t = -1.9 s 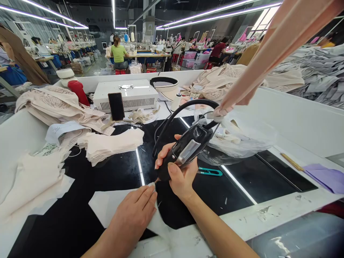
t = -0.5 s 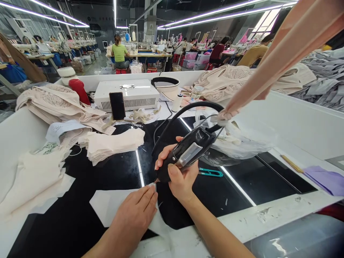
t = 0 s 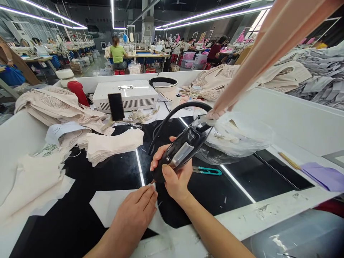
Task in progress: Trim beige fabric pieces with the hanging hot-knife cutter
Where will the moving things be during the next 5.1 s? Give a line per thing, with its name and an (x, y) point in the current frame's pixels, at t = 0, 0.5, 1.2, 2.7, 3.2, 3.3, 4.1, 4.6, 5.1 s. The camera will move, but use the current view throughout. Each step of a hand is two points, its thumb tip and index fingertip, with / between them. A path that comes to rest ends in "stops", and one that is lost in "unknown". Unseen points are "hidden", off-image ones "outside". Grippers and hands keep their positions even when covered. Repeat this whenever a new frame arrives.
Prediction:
black hot-knife cutter: (181, 150) (194, 153) (213, 167) (241, 194) (230, 185) (225, 182) (223, 183) (221, 181) (225, 183)
pale beige fabric piece: (124, 207) (120, 207) (118, 195) (123, 198) (123, 197) stops
left hand: (153, 204)/(157, 193) (149, 198)/(152, 188) (153, 204)/(162, 196) (163, 231)/(164, 222) (162, 228)/(166, 218) (162, 225)/(166, 213) (165, 223)/(167, 208) stops
right hand: (163, 163)/(171, 146) (171, 162)/(180, 148) (190, 179)/(198, 161) (213, 216)/(212, 178) (206, 205)/(206, 174) (202, 202)/(202, 173) (198, 199)/(202, 174) (197, 199)/(199, 171) (198, 196)/(202, 169)

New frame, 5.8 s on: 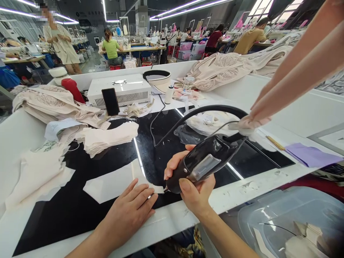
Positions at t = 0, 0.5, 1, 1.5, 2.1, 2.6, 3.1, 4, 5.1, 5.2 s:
black hot-knife cutter: (203, 161) (205, 161) (192, 152) (185, 151) (196, 156) (197, 159) (197, 161) (169, 137) (155, 140) (154, 141)
pale beige fabric piece: (118, 182) (119, 182) (119, 182) (119, 182) (119, 182) (119, 182) (118, 182) (132, 201) (125, 201) (126, 202)
left hand: (153, 205)/(157, 195) (148, 201)/(153, 192) (149, 201)/(154, 193) (150, 202)/(154, 193) (148, 202)/(154, 192) (148, 202)/(154, 193) (144, 199)/(151, 191) (139, 180)/(146, 170) (133, 186)/(143, 170) (134, 186)/(144, 169)
right hand: (180, 178)/(188, 149) (181, 176)/(189, 148) (171, 164)/(181, 140) (165, 163)/(174, 141) (171, 169)/(180, 144) (172, 174)/(180, 148) (172, 173)/(181, 148) (151, 151)/(160, 139) (138, 156)/(147, 141) (137, 157)/(147, 142)

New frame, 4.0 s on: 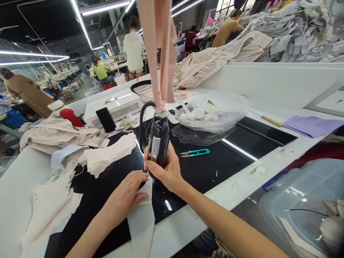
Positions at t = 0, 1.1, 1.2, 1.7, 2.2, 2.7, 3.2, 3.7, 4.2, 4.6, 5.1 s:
black hot-knife cutter: (158, 143) (147, 148) (146, 150) (147, 148) (147, 148) (150, 155) (150, 154) (150, 161) (147, 157) (146, 151) (167, 159)
pale beige fabric piece: (141, 215) (137, 217) (137, 218) (137, 217) (138, 217) (138, 219) (138, 220) (138, 222) (139, 224) (138, 197) (135, 208)
left hand: (145, 192)/(149, 180) (142, 199)/(149, 180) (142, 199)/(149, 179) (143, 200)/(147, 186) (144, 200)/(148, 188) (144, 200)/(152, 180) (144, 201)/(148, 188) (145, 201)/(151, 180) (139, 206)/(140, 199) (126, 204)/(144, 200) (138, 184)/(146, 180)
right hand: (144, 160)/(151, 147) (133, 168)/(141, 151) (132, 169)/(141, 152) (132, 169)/(141, 154) (135, 165)/(142, 155) (134, 174)/(141, 159) (135, 171)/(142, 158) (135, 178)/(141, 165) (127, 193)/(140, 157) (126, 177)/(142, 156) (149, 175)/(153, 157)

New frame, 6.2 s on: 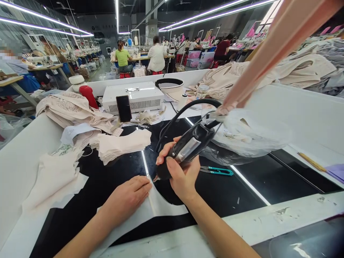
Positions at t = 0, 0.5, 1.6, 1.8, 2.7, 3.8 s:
black hot-knife cutter: (186, 148) (179, 149) (203, 161) (207, 162) (211, 173) hidden
pale beige fabric piece: (134, 213) (134, 214) (133, 213) (133, 212) (130, 209) (122, 210)
left hand: (148, 192)/(153, 187) (149, 192)/(153, 186) (147, 195)/(153, 189) (153, 200)/(157, 196) (149, 205)/(157, 201) (160, 216)/(166, 212)
right hand: (165, 154)/(176, 143) (159, 155)/(170, 146) (173, 163)/(183, 153) (172, 164)/(183, 153) (171, 173)/(182, 161) (204, 195)/(211, 177)

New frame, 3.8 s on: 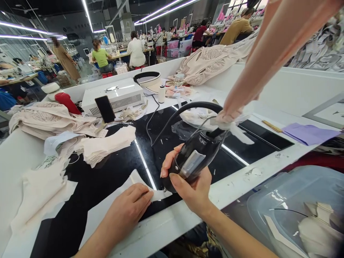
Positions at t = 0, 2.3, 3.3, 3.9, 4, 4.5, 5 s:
black hot-knife cutter: (192, 159) (176, 127) stops
pale beige fabric piece: (114, 204) (119, 171) (109, 141) (109, 142) (107, 142) (108, 141) (104, 143)
left hand: (150, 200)/(155, 196) (124, 148)/(128, 146) (95, 145)/(96, 139) (93, 143)/(94, 139) (91, 142)/(91, 137) (107, 146)/(108, 139) (58, 169)/(53, 172)
right hand: (168, 170)/(176, 154) (133, 187)/(123, 185) (125, 128)/(126, 124) (126, 126)/(126, 123) (126, 128)/(122, 125) (116, 144)/(111, 144) (119, 176)/(115, 179)

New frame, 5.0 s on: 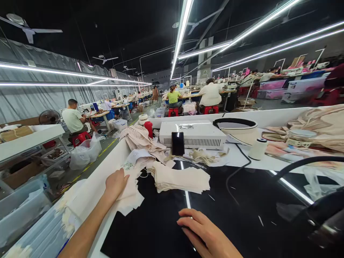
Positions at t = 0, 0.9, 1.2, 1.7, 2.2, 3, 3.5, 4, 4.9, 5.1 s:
black hot-knife cutter: (325, 228) (325, 228) (325, 228) (325, 228) (325, 228) (325, 228) (325, 228) (325, 228) outside outside
pale beige fabric piece: (110, 190) (153, 200) (183, 254) (181, 256) (178, 257) (192, 238) (189, 234) (187, 235) (185, 236) (185, 235)
left hand: (129, 176)/(125, 176) (144, 192)/(141, 195) (180, 237)/(170, 238) (192, 228)/(180, 237) (191, 227)/(180, 234) outside outside outside outside outside
right hand: (184, 228)/(177, 226) (181, 226)/(176, 207) (190, 251)/(180, 246) outside/(176, 243) outside (217, 226)/(200, 215) (220, 235)/(204, 225) unknown

